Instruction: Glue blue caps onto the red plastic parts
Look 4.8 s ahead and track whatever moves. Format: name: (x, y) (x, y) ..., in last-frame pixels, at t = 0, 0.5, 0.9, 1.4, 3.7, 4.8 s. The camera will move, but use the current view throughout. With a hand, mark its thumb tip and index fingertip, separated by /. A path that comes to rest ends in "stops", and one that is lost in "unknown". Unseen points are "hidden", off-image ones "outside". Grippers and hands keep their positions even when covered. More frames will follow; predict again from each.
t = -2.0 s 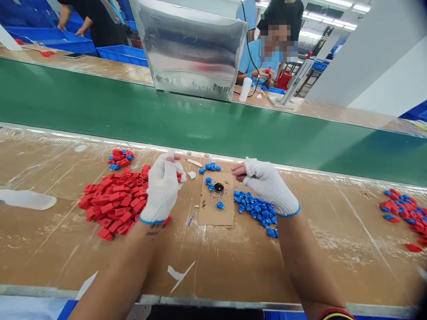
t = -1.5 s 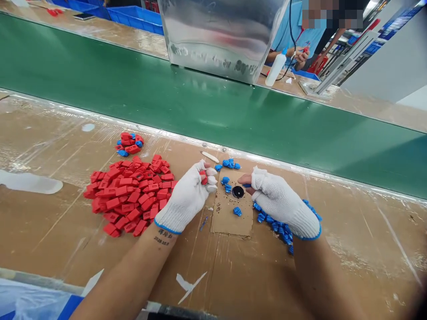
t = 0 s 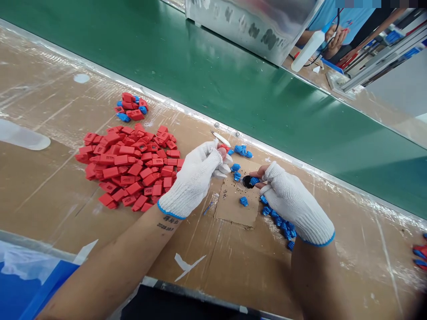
red plastic part: (223, 148) (231, 158) (243, 185) (237, 185) (346, 259) (346, 259)
blue cap: (254, 180) (273, 178) (286, 185) (271, 186) (339, 249) (339, 249)
left hand: (228, 147)/(226, 152) (239, 161)/(236, 164) (254, 191)/(256, 186) (258, 194)/(253, 188) unknown
right hand: (261, 184)/(256, 179) (275, 181)/(283, 175) (282, 186)/(318, 187) (267, 191)/(294, 188) (277, 223)/(295, 200) (283, 184)/(273, 172)

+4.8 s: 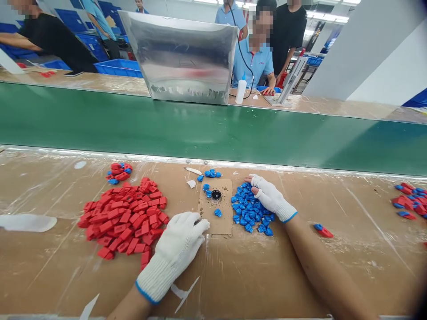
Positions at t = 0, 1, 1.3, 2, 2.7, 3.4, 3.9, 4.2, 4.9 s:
blue cap: hidden hidden hidden hidden hidden hidden (227, 184) (216, 187) (218, 189)
left hand: (193, 233)/(202, 233) (196, 229)/(203, 229) (197, 229)/(204, 227) (196, 229)/(204, 229) (195, 234)/(202, 233) (152, 240)/(163, 233) (182, 197)/(183, 190) (188, 187)/(185, 184) (189, 189)/(187, 188)
right hand: (249, 189)/(243, 182) (256, 186)/(250, 176) (262, 182)/(250, 175) (234, 211)/(231, 201) (241, 203)/(236, 194) (249, 180)/(243, 179) (231, 184)/(225, 187) (224, 190)/(217, 195) (225, 190)/(220, 188)

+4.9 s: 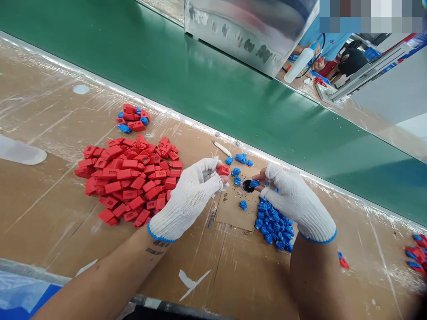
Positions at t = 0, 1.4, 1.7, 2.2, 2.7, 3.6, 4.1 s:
red plastic part: (223, 170) (238, 196) (239, 201) hidden hidden hidden hidden
blue cap: (254, 183) (254, 195) (249, 203) (256, 216) hidden hidden hidden
left hand: (230, 177)/(225, 172) (243, 205)/(238, 202) (243, 213)/(233, 210) (258, 212)/(238, 219) (177, 172)/(186, 164) (176, 185)/(181, 185) (197, 188)/(203, 190)
right hand: (264, 188)/(258, 184) (259, 199)/(278, 211) (259, 207)/(258, 220) (274, 255)/(252, 228) (341, 195)/(334, 194) (295, 198)/(284, 196) (271, 193)/(261, 187)

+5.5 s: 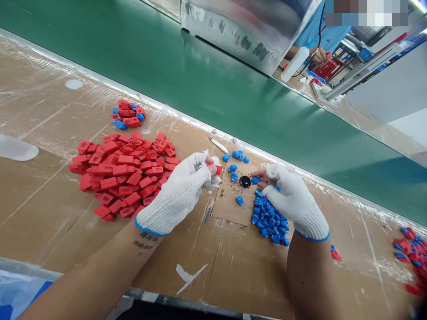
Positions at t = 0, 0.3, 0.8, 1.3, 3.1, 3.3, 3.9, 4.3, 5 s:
red plastic part: (217, 169) (225, 182) (220, 188) (215, 188) hidden hidden hidden hidden (329, 247)
blue cap: (256, 180) (266, 184) (264, 190) (251, 191) hidden hidden hidden hidden (332, 257)
blue cap: hidden hidden hidden hidden hidden hidden hidden (273, 178) (247, 181)
left hand: (220, 166)/(212, 167) (241, 183)/(227, 178) (242, 199)/(230, 183) (235, 199)/(218, 197) unknown
right hand: (262, 183)/(266, 186) (269, 187)/(287, 201) (263, 191)/(274, 206) (251, 192)/(256, 207) (316, 225)/(316, 228) (314, 207)/(307, 205) (278, 182)/(266, 177) (274, 182)/(273, 186) (254, 183)/(253, 183)

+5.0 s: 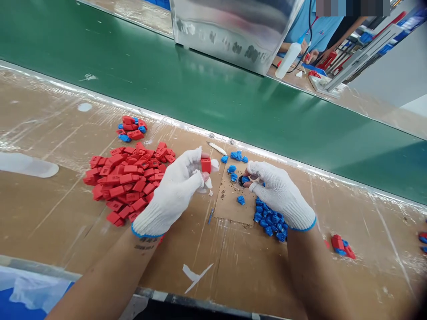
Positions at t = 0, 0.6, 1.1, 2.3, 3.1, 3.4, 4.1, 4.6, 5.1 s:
red plastic part: (206, 164) (200, 164) (206, 166) (225, 191) (232, 209) (321, 203) hidden hidden hidden
blue cap: (245, 180) (248, 178) (249, 179) (250, 187) (240, 207) (341, 202) hidden hidden hidden
left hand: (212, 173)/(206, 158) (208, 158)/(200, 162) (211, 167)/(199, 163) (230, 196)/(225, 189) (241, 204)/(228, 207) (227, 184)/(225, 184) (189, 179)/(190, 178) (195, 174)/(198, 168) (197, 178)/(201, 170)
right hand: (252, 182)/(251, 181) (260, 181)/(254, 181) (259, 182)/(254, 181) (248, 187)/(263, 198) (241, 222)/(230, 216) (375, 217)/(320, 206) (322, 206)/(322, 212) (302, 198)/(298, 196) (301, 199)/(298, 195)

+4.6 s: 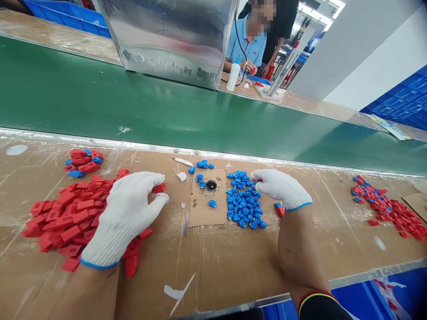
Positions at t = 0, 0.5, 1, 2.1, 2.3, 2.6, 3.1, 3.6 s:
red plastic part: (159, 188) (163, 190) (184, 199) (164, 193) (153, 181) (156, 181) (159, 177) (162, 177)
blue cap: hidden hidden (229, 193) (218, 180) (213, 183) (212, 184) (217, 181) (214, 185)
left hand: (161, 192)/(164, 185) (163, 194)/(167, 187) (191, 203)/(191, 201) (166, 181)/(174, 185) (163, 180)/(159, 169) (167, 180)/(156, 176) (164, 177)/(165, 171) (166, 179)/(170, 170)
right hand: (262, 187)/(259, 186) (262, 188)/(260, 185) (230, 195)/(246, 198) (218, 185)/(214, 187) (218, 183)/(218, 188) (217, 186)/(213, 188) (219, 182)/(223, 188) (220, 185)/(227, 189)

